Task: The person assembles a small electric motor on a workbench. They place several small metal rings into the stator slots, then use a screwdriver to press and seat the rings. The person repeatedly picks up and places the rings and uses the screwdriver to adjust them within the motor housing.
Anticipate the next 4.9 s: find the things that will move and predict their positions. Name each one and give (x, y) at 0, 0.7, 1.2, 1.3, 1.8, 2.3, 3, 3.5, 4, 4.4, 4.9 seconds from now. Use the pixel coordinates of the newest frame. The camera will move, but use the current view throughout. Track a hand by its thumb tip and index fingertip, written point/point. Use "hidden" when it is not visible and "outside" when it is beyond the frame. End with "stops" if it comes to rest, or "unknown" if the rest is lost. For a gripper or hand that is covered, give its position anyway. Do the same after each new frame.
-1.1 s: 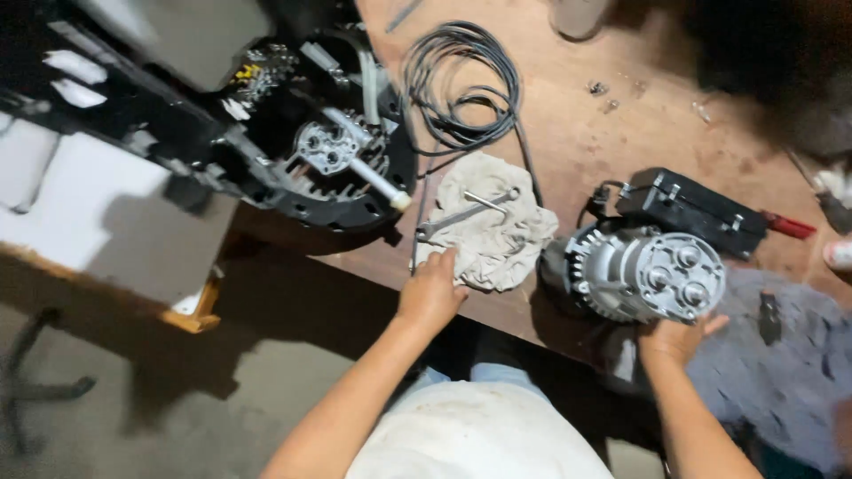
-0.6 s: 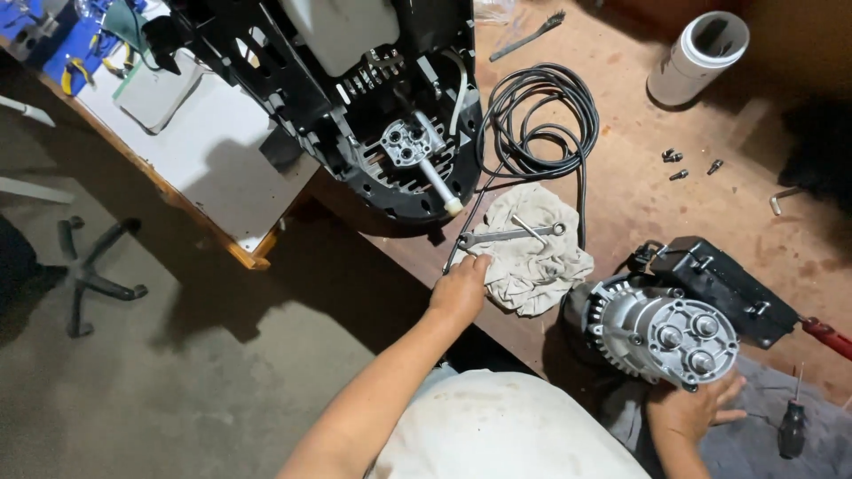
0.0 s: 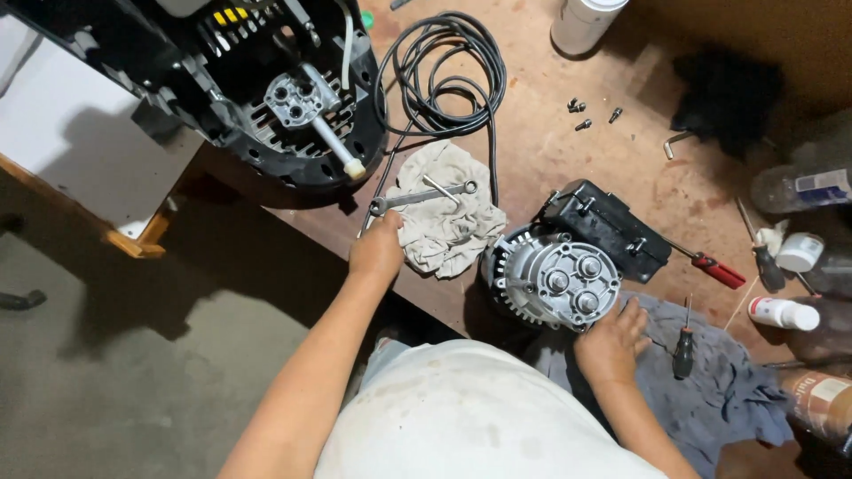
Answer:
right hand: (589, 335)/(616, 299) (594, 322)/(620, 305) stops

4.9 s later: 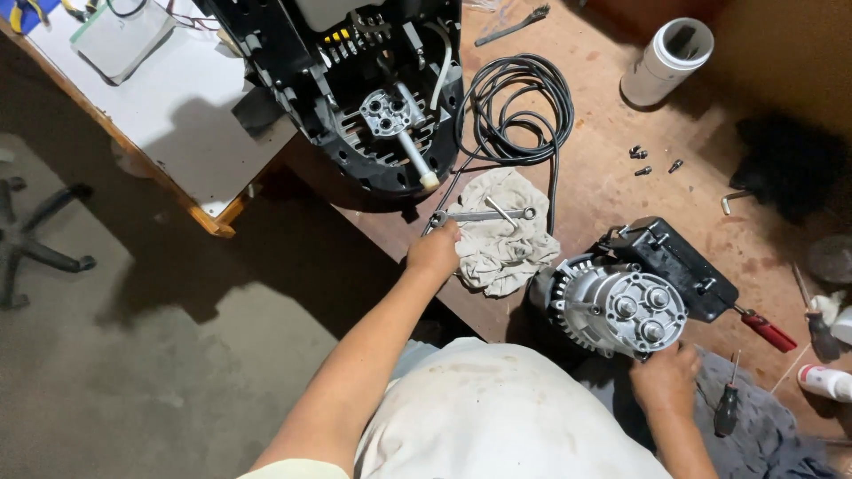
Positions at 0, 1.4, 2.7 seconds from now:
silver pump head with long tube: (393, 117) (394, 118) (592, 137)
left hand: (445, 253)/(455, 237) (438, 167)/(438, 170) (598, 209)/(600, 212)
right hand: (637, 362)/(671, 338) (633, 375)/(661, 371) (620, 437)/(642, 439)

